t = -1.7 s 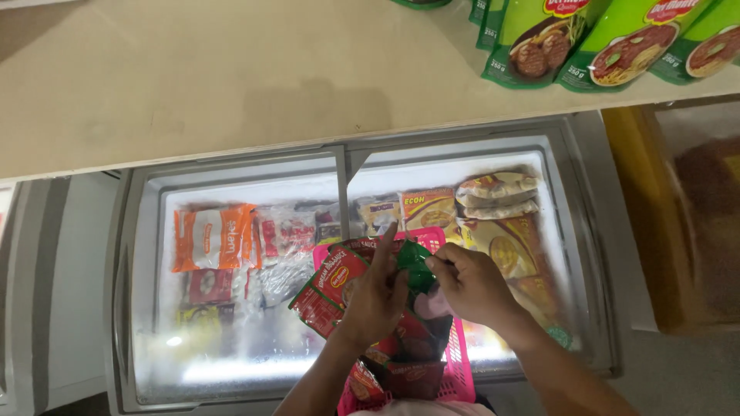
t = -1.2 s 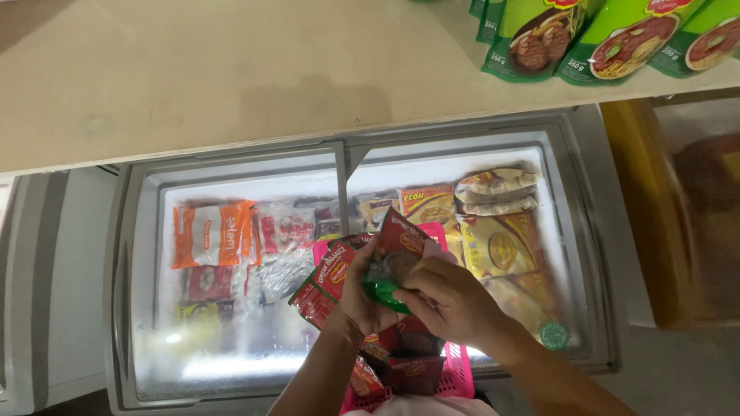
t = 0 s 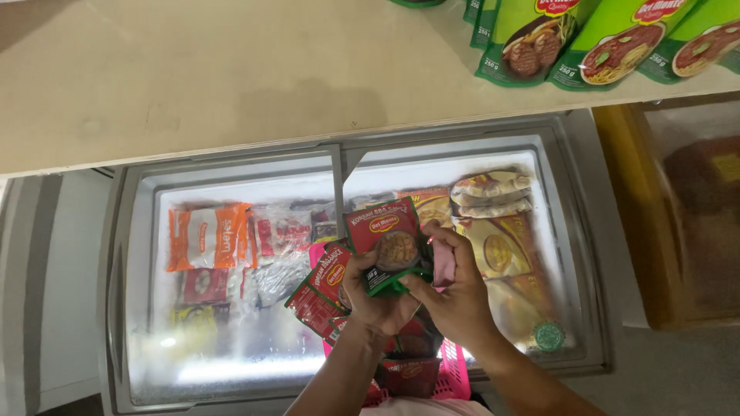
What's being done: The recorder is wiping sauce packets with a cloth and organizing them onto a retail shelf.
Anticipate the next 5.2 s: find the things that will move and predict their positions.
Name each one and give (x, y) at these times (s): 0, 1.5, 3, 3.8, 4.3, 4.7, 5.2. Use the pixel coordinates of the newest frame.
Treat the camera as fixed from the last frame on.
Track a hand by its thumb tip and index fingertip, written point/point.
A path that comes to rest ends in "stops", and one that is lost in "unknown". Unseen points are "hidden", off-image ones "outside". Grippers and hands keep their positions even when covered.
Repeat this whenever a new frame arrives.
pink wiping cloth: (443, 261) (459, 266) (470, 274) (438, 237) (386, 285) (423, 263) (429, 264)
red Korean BBQ sauce pouch: (390, 245) (391, 249) (410, 225) (409, 264) (394, 252) (373, 256) (389, 230)
left hand: (368, 253)/(417, 229) (345, 196)/(387, 187) (368, 183)/(411, 184) (365, 226)/(385, 220) (353, 228)/(410, 212) (326, 224)/(374, 207) (338, 227)/(316, 200)
right hand: (407, 282)/(430, 234) (459, 260)/(452, 229) (472, 262)/(457, 244) (441, 240)/(428, 225) (384, 323)/(367, 288) (410, 285)/(402, 256) (438, 267)/(423, 239)

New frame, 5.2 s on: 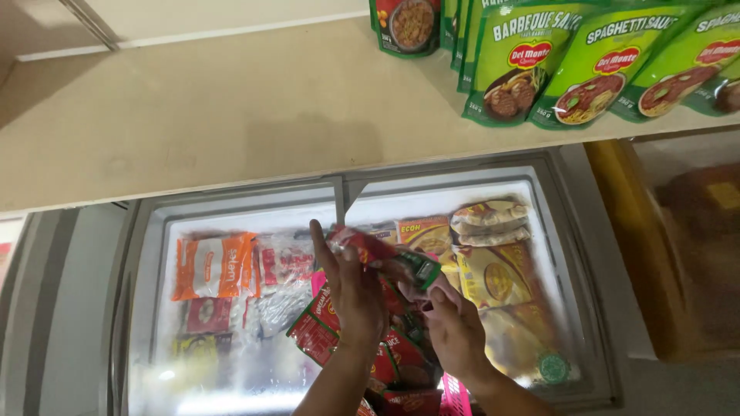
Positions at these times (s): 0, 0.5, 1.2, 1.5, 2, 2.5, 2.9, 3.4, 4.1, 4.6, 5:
pink wiping cloth: (423, 289) (423, 249) (443, 253) (441, 258) (432, 258) (431, 269) (438, 266) (430, 281) (432, 303) (475, 272) (408, 266)
red Korean BBQ sauce pouch: (384, 257) (411, 176) (412, 41) (416, 44) (415, 30) (423, 34) (422, 31) (422, 31) hidden hidden hidden
red Korean BBQ sauce pouch: hidden hidden hidden hidden hidden hidden hidden hidden (409, 331) (422, 289) (399, 293)
left hand: (337, 255)/(317, 231) (347, 152)/(367, 150) outside outside (426, 74)/(360, 30) (423, 87)/(368, 33) (443, 170)/(438, 133) (407, 280)/(405, 273) (412, 309)/(414, 301) (400, 298)/(427, 284) (390, 270)/(427, 275)
right hand: (432, 292)/(417, 265) (461, 245)/(442, 227) (442, 261)/(427, 232) (441, 269)/(428, 242) (435, 269)/(428, 247) (431, 276)/(427, 254) (437, 272)/(427, 255) (430, 283)/(422, 273) (419, 320)/(407, 295) (452, 270)/(448, 254) (401, 294)/(393, 261)

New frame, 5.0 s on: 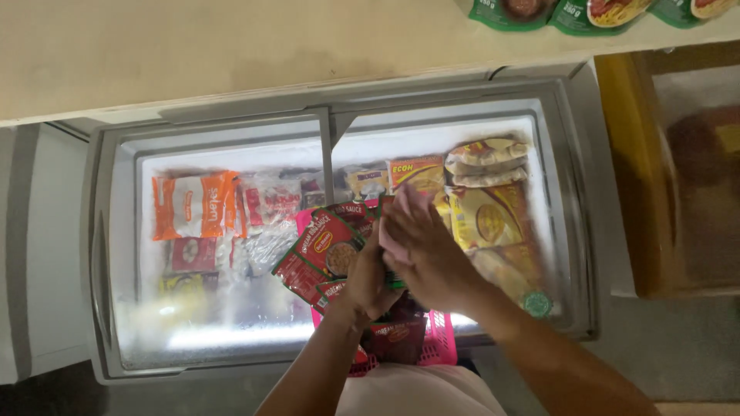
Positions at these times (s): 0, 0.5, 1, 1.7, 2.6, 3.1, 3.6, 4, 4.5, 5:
pink wiping cloth: (400, 222) (407, 231) (428, 207) (385, 255) (418, 237) (411, 258) (444, 226) (430, 182) (394, 199) (422, 189)
red Korean BBQ sauce pouch: (391, 248) (388, 251) (403, 256) (405, 243) (414, 292) (368, 249) (393, 235) (392, 241) (402, 262) (397, 260)
left hand: (381, 225)/(421, 230) (366, 227)/(412, 230) (365, 231)/(411, 233) (374, 241)/(397, 241) (362, 241)/(432, 249) (343, 234)/(387, 222) (373, 226)/(386, 215) (358, 218)/(393, 206) (352, 208)/(412, 212) (371, 221)/(406, 216)
right hand: (391, 252)/(384, 217) (387, 275)/(383, 230) (423, 233)/(409, 197) (389, 295)/(367, 261) (430, 236)/(425, 214) (423, 244)/(410, 217) (448, 226)/(420, 224) (437, 214)/(430, 189) (413, 248)/(398, 219) (414, 249)/(400, 228)

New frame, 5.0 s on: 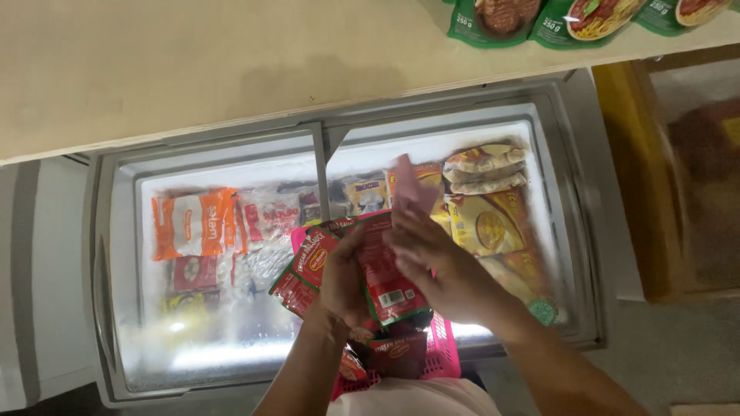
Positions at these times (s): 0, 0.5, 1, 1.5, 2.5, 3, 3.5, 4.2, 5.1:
pink wiping cloth: (410, 196) (395, 221) (387, 261) (429, 269) (438, 238) (436, 224) (452, 207) (441, 200) (426, 249)
red Korean BBQ sauce pouch: (390, 268) (369, 240) (405, 245) (405, 213) (367, 59) outside outside outside outside
left hand: (363, 229)/(397, 224) (354, 222)/(389, 212) (353, 225)/(401, 243) (375, 196)/(340, 160) (291, 23)/(315, 13) outside outside (400, 46)/outside (421, 211)/(425, 184)
right hand: (405, 257)/(390, 236) (395, 280)/(389, 255) (410, 304)/(392, 291) (409, 269)/(414, 219) (428, 191)/(432, 140) (420, 187)/(416, 159) (431, 176)/(436, 127) (408, 193)/(431, 101) (412, 249)/(411, 201)

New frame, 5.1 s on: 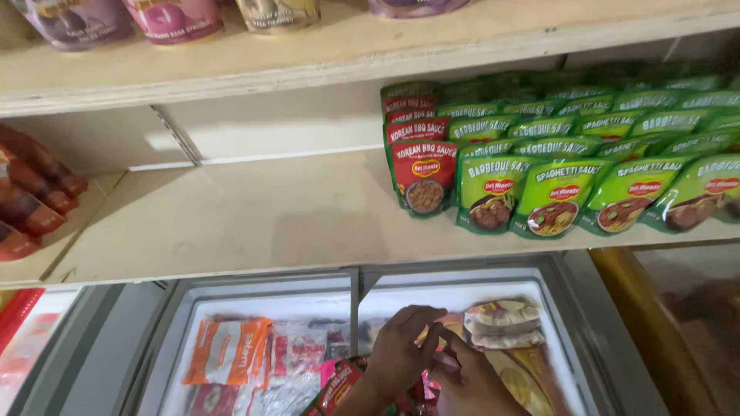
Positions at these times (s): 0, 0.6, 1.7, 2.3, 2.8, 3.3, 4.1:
pink wiping cloth: (442, 370) (428, 398) (455, 394) (428, 342) (411, 353) (392, 364) (392, 351)
red Korean BBQ sauce pouch: hidden hidden (415, 359) (411, 373) (399, 380) (418, 368) (392, 344)
left hand: (436, 327)/(438, 306) (402, 370)/(399, 364) (387, 348)/(387, 363) (391, 347)/(424, 346) (382, 351)/(415, 346) (368, 343)/(406, 342) (361, 337)/(390, 335)
right hand: (430, 368)/(429, 327) (421, 386)/(416, 370) (439, 374)/(447, 383) (419, 351)/(415, 334) (399, 382)/(387, 349) (400, 401)/(383, 376) (393, 412)/(385, 384)

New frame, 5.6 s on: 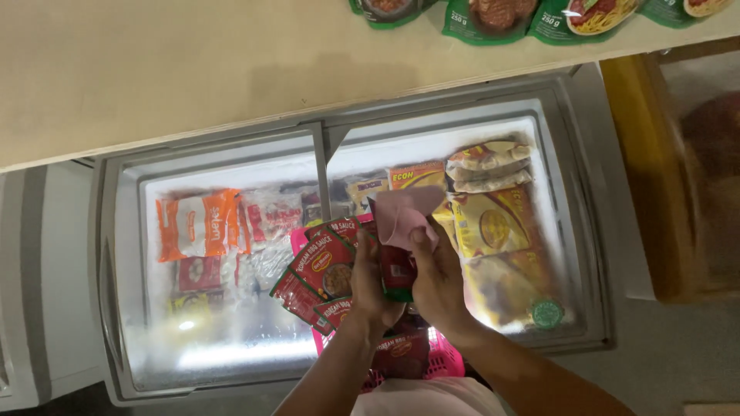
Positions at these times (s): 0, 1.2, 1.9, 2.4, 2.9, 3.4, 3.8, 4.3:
pink wiping cloth: (407, 216) (442, 311) hidden hidden hidden (402, 245) (475, 221) (487, 188)
red Korean BBQ sauce pouch: (395, 260) (369, 236) (352, 227) (354, 221) (374, 228) (407, 243) (414, 234) (403, 183)
left hand: (361, 225)/(403, 223) (346, 223)/(397, 216) (339, 232)/(367, 206) (329, 226)/(373, 189) (335, 220)/(394, 197) (379, 223)/(425, 226) (404, 231)/(389, 204) (376, 186)/(372, 161)
right hand: (420, 230)/(407, 209) (449, 269)/(454, 248) (402, 284)/(382, 251) (392, 286)/(378, 266) (404, 292)/(402, 280) (432, 244)/(414, 243) (439, 212)/(440, 204) (460, 153)/(461, 153)

